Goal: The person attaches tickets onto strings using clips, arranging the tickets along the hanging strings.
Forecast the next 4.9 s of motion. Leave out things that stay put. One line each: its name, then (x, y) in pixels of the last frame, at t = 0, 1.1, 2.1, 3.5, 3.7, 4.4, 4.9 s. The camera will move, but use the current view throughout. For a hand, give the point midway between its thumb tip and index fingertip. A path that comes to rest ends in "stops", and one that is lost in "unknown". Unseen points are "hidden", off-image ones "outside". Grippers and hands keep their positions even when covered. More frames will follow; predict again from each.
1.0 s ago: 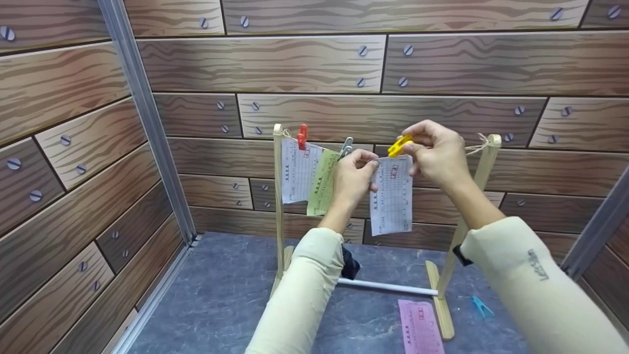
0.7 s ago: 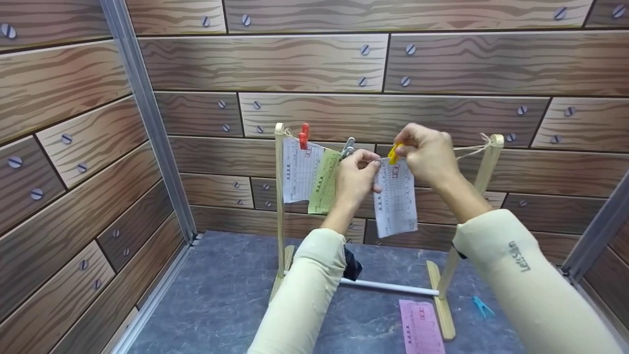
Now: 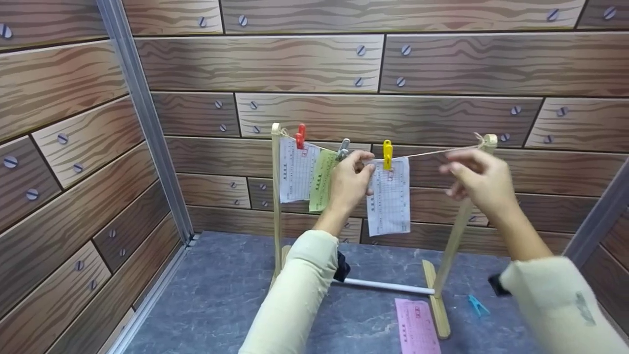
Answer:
white paper ticket: (388, 197) (404, 184) stops
pink paper ticket: (417, 327) (417, 327) (422, 337) (393, 336) (391, 338) (374, 324) (391, 294)
blue clip: (478, 305) (478, 305) (483, 306) (507, 308) (502, 301) (508, 259) (503, 239)
left hand: (382, 167) (374, 253) (407, 310) (389, 305) (389, 311) (384, 284) (397, 254)
right hand: (452, 168) (499, 312) (490, 317) (515, 319) (512, 309) (514, 260) (500, 235)

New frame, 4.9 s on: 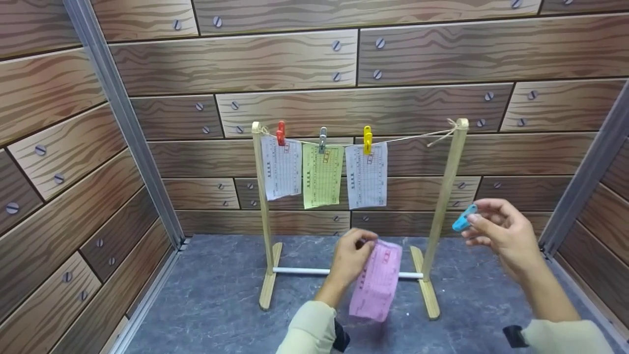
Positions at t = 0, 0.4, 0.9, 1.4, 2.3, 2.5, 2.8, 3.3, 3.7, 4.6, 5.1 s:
pink paper ticket: (376, 280) (387, 256) (395, 232) (406, 199) (410, 174) (421, 175) (414, 174) (416, 169) (414, 173) (403, 182) (415, 177)
blue clip: (465, 218) (454, 203) (442, 189) (430, 171) (460, 156) (460, 156) (460, 153) (451, 135) (428, 134) (413, 145) (411, 139)
left hand: (383, 242) (390, 220) (393, 204) (398, 173) (401, 143) (403, 141) (405, 145) (406, 148) stops
right hand: (477, 217) (465, 201) (450, 189) (439, 171) (470, 157) (469, 157) (469, 153) (457, 137) (436, 129) (419, 140) (440, 139)

